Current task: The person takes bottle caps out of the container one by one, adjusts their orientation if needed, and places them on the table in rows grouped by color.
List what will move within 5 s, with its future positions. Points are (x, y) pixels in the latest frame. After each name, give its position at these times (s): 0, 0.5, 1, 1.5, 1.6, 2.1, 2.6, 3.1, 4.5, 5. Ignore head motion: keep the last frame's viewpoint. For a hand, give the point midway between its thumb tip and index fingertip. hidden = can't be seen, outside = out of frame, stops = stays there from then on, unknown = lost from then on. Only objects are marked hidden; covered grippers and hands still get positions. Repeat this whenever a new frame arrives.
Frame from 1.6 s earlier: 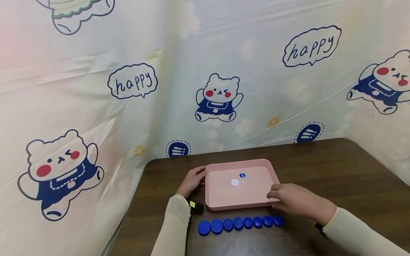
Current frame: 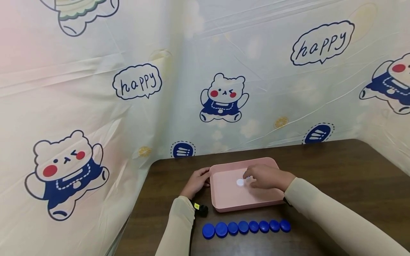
white bottle cap with blue label: (248, 177) (247, 177) (246, 178) (247, 177) (247, 177) (249, 176) (245, 177) (242, 183) (224, 212) (218, 223)
right hand: (241, 183) (239, 181) (238, 182) (238, 181) (238, 181) (239, 180) (236, 182) (232, 187) (214, 213) (209, 225)

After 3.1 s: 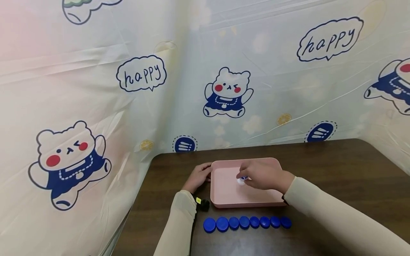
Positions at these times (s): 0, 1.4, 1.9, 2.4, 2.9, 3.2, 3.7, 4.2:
white bottle cap with blue label: (245, 178) (227, 206) (221, 217) (215, 231) (211, 239) (210, 243) (209, 246) (209, 247)
right hand: (235, 182) (218, 207) (213, 218) (207, 234) (202, 242) (200, 246) (199, 249) (200, 250)

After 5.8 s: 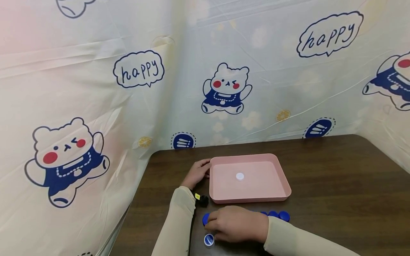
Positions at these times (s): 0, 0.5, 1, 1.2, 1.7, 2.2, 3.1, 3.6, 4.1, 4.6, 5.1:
plain white bottle cap: (240, 176) (240, 176) (240, 176) (240, 176) (240, 176) (240, 176) (239, 177) (239, 175) (241, 174) (243, 172) (244, 169)
right hand: (204, 237) (212, 211) (217, 194) (219, 189) (223, 178) (229, 174) (232, 180) (233, 178) (233, 176) (235, 175) (236, 173)

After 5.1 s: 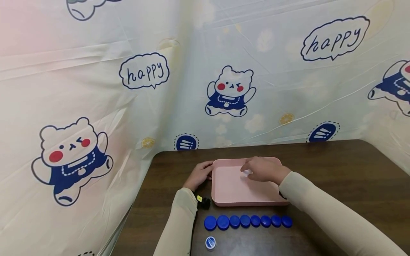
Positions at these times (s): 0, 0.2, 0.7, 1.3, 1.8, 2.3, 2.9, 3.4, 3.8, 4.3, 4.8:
plain white bottle cap: (247, 172) (247, 171) (246, 172) (244, 179) (242, 186) (240, 192) (238, 198) (237, 204) (234, 211) (231, 219) (228, 227)
right hand: (238, 176) (238, 174) (237, 176) (235, 182) (233, 189) (231, 194) (230, 200) (227, 206) (224, 211) (222, 221) (220, 229)

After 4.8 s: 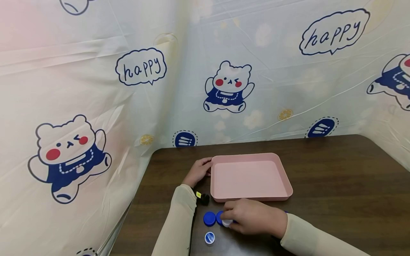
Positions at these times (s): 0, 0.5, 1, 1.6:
plain white bottle cap: (227, 223) (224, 231) (222, 236) (221, 238)
right hand: (219, 225) (215, 234) (212, 238) (212, 241)

